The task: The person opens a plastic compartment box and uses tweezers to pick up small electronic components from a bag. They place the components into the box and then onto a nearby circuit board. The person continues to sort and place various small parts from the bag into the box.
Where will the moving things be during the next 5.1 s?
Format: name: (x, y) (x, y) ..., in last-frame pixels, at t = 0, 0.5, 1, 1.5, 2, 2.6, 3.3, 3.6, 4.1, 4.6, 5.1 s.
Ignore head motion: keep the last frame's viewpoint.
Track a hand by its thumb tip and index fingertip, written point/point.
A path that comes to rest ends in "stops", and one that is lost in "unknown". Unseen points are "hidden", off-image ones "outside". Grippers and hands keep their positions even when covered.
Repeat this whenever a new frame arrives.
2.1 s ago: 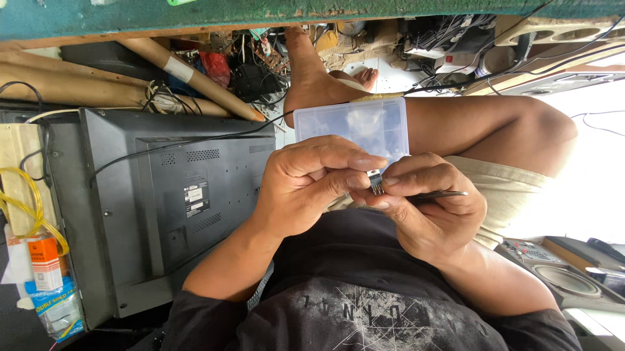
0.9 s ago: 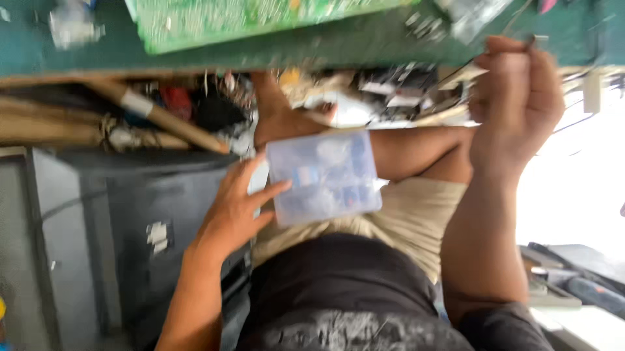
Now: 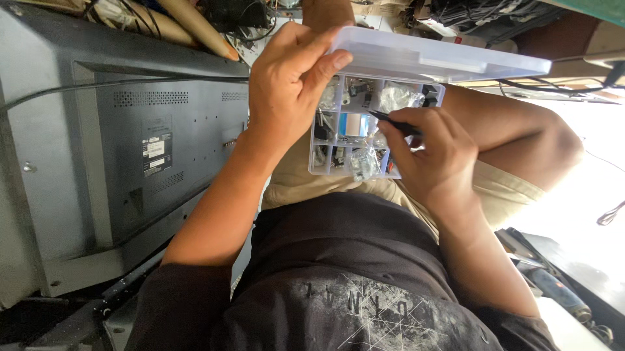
clear plastic compartment box: (374, 122) (351, 115) (351, 118) (352, 119) (360, 119) (378, 131) (384, 127) (385, 125) (402, 142) (414, 142) (414, 142)
black tweezers: (403, 127) (383, 117) (391, 106) (374, 91) (404, 101) (411, 111) (428, 98) (436, 95) (464, 183) (509, 201) (528, 204)
small black transistor: hidden hidden hidden hidden hidden (367, 94) (376, 90) (385, 127) (403, 198) (436, 214) (442, 211)
left hand: (342, 56)/(342, 26) (345, 61)/(343, 28) (345, 65)/(343, 29) (345, 63)/(343, 27) (343, 62)/(343, 28) (344, 74)/(318, 82) (365, 108)/(378, 71) (363, 102)/(379, 74) (359, 174)/(364, 168) (427, 226)/(455, 197) (435, 213)/(454, 195)
right hand: (385, 122)/(397, 119) (376, 113)/(380, 112) (384, 107)/(387, 106) (374, 94)/(373, 99) (397, 101)/(407, 100) (402, 109)/(414, 109) (420, 98)/(436, 95) (437, 96)/(450, 94) (461, 183)/(473, 171) (510, 206)/(527, 194) (532, 208)/(544, 197)

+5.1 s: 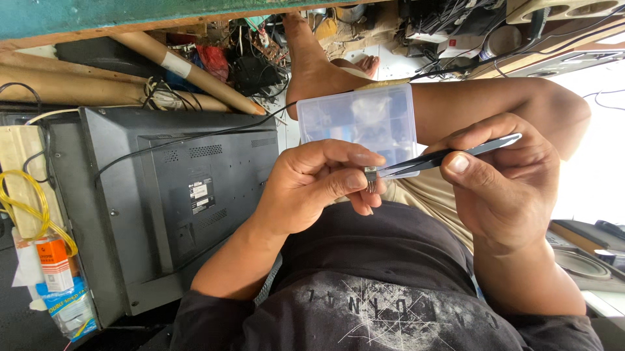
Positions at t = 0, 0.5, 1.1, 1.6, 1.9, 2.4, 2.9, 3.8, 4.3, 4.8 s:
clear plastic compartment box: (357, 131) (357, 131) (357, 131) (359, 141) (347, 146) (339, 126) (338, 122) (340, 126) (344, 133) (365, 135)
black tweezers: (447, 157) (447, 154) outside outside outside (365, 118) (355, 110) (327, 112) (420, 173) (436, 160)
small black transistor: hidden hidden hidden hidden hidden hidden hidden hidden (342, 176) (363, 157)
left hand: (361, 180)/(376, 163) (364, 174)/(378, 157) (353, 169)/(351, 131) (331, 191)/(338, 150) (313, 146)/(304, 121) (291, 71)/(280, 42) (288, 73)/(280, 48) (288, 77)/(281, 51) (304, 131)/(297, 91) (358, 181)/(352, 138)
right hand: (449, 159)/(461, 148) (453, 156)/(461, 143) (602, 17)/outside outside outside (359, 120)/(362, 115) (348, 113)/(350, 109) (334, 113)/(330, 114) (398, 173)/(401, 170) (434, 172)/(455, 159)

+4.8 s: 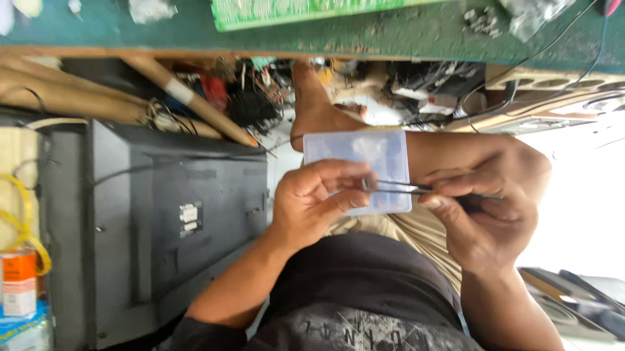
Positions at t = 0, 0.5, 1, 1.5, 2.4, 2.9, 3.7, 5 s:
black tweezers: (430, 191) (511, 215) hidden hidden (512, 43) (530, 20) hidden (461, 131)
small black transistor: (369, 184) (379, 187) (401, 189) (405, 186) (324, 148) (360, 138) hidden hidden
bunch of loose transistors: (481, 21) (481, 21) (481, 21) (481, 21) (486, 27) (495, 19) (438, 96) (292, 195)
left hand: (365, 204)/(363, 167) (370, 188)/(386, 169) (391, 192)/(406, 174) (399, 184)/(410, 170) (317, 144)/(326, 132) (354, 123)/(372, 124) (436, 79)/(450, 75) (295, 200)/(305, 181)
right hand: (428, 200)/(445, 191) (503, 216)/(465, 211) (426, 225)/(421, 195) (407, 208)/(428, 189) (468, 35)/(501, 15) (489, 32)/(501, 8) (445, 97)/(437, 78) (427, 119)/(436, 116)

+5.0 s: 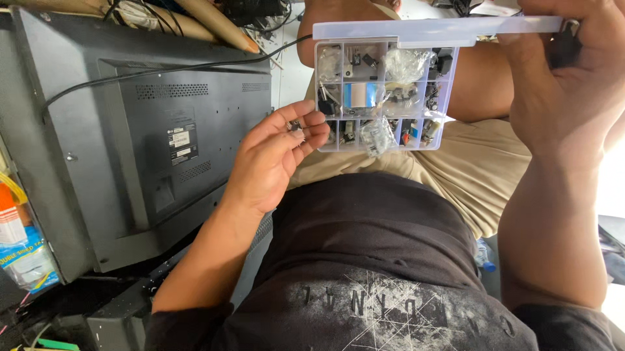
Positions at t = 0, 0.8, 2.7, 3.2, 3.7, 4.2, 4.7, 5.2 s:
black tweezers: (564, 44) (550, 49) hidden hidden hidden hidden (527, 82) (516, 93)
clear bag of transistors: (378, 136) (378, 136) (378, 136) (383, 133) (377, 147) (346, 86) (336, 82) (336, 64)
small clear bag of dark parts: (430, 129) (430, 129) (430, 129) (430, 129) (430, 129) (425, 128) (466, 64) (453, 77)
left hand: (299, 134)/(313, 108) (306, 145)/(328, 134) (368, 148)/(351, 128) (367, 149)/(377, 133) (373, 148)/(375, 149) (342, 84)/(321, 2) (332, 81)/outside (320, 63)/outside
right hand: (511, 19)/(529, 14) (497, 28)/(515, 46) unknown

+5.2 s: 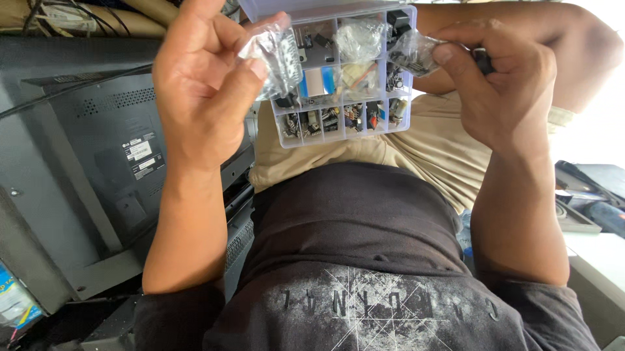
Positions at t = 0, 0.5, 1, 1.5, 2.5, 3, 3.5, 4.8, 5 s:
black tweezers: (482, 61) (447, 73) hidden hidden (446, 174) (453, 140) (440, 143) (491, 100) (496, 102)
clear bag of transistors: (273, 59) (274, 61) (274, 62) (280, 56) (358, 162) (381, 131) (390, 104) (389, 94) (387, 96)
small clear bag of dark parts: (415, 52) (384, 70) (355, 82) (361, 80) hidden hidden hidden hidden hidden
left hand: (259, 57)/outside (248, 56)/outside (255, 54)/(244, 49) (254, 51)/outside (357, 171)/(361, 110) (373, 158)/(340, 61) (369, 136)/(364, 84) (362, 113)/(354, 79) (364, 111)/(354, 77)
right hand: (444, 48)/(447, 42) (397, 63)/(410, 55) (373, 82)/(389, 53) (452, 147)/(450, 117) (375, 213)/(406, 143) (416, 130)/(433, 130) (439, 98)/(448, 100) (430, 113)/(449, 92) (433, 107)/(448, 91)

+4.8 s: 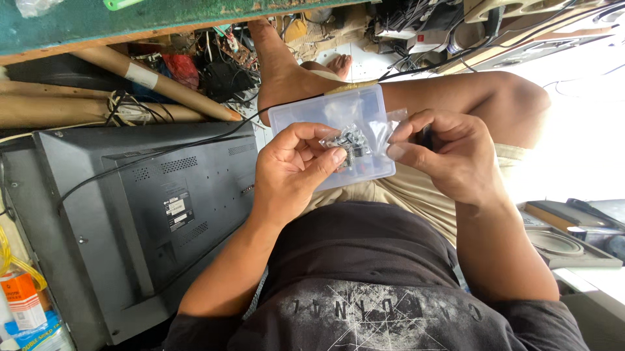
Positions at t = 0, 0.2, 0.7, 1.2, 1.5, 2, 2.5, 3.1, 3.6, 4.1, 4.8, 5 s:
black tweezers: (426, 138) (429, 139) (447, 130) (435, 155) (425, 152) (417, 152) (413, 156) (418, 151) (423, 151) (436, 147) (436, 143) (500, 113)
clear bag of transistors: (356, 140) (355, 142) (357, 145) (355, 141) (362, 142) (369, 143) (349, 146) (347, 145) (337, 147) (303, 127) (319, 115) (309, 127)
small black transistor: hidden hidden hidden hidden hidden hidden (374, 143) (369, 146) (378, 147) (407, 137) (399, 126) (456, 93)
left hand: (339, 155)/(333, 134) (340, 153)/(332, 132) (340, 153)/(333, 134) (335, 148)/(330, 129) (342, 155)/(336, 134) (353, 164)/(342, 140) (355, 164)/(347, 128) (352, 160)/(345, 138) (340, 148)/(336, 135) (298, 141)/(311, 117) (313, 116)/(307, 109) (320, 126)/(306, 117)
right hand: (387, 151)/(398, 136) (388, 147)/(396, 135) (403, 136)/(428, 127) (391, 145)/(389, 141) (382, 157)/(381, 143) (377, 152)/(384, 149) (382, 152)/(379, 152) (376, 143)/(383, 139) (391, 142)/(396, 143) (423, 127)/(434, 136) (409, 122)/(411, 117) (459, 91)/(472, 87)

